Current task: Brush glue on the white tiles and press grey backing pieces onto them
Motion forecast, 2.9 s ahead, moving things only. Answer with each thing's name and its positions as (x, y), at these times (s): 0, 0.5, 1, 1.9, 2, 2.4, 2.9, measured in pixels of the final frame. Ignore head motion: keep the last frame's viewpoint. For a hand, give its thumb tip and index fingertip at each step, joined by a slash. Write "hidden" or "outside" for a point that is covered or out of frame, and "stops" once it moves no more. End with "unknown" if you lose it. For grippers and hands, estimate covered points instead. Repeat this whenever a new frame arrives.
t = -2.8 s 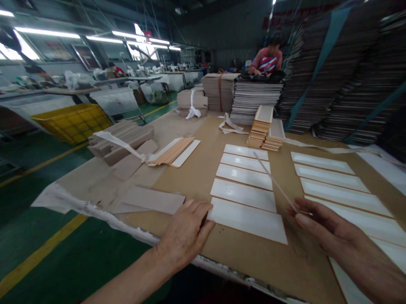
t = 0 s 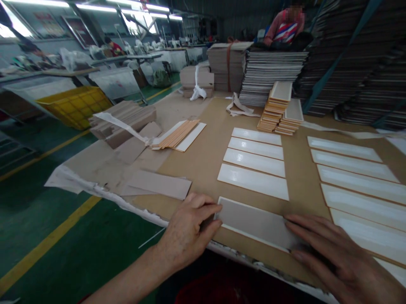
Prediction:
left hand: (217, 221)/(225, 211) (218, 218)/(225, 213) (218, 218)/(224, 216) (218, 217)/(224, 217) (219, 218)/(225, 216) (216, 223)/(226, 218) (236, 269)/(239, 217)
right hand: (297, 250)/(284, 223) (299, 249)/(283, 223) (301, 250)/(283, 222) (301, 249)/(283, 221) (302, 250)/(283, 222) (291, 254)/(284, 228) (295, 270)/(289, 237)

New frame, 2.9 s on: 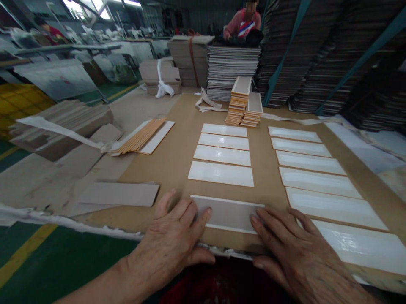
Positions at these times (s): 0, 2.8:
grey backing piece: (119, 194) (163, 218)
left hand: (211, 264)/(210, 213) (163, 242)/(166, 202)
right hand: (261, 250)/(255, 221) (230, 244)/(212, 208)

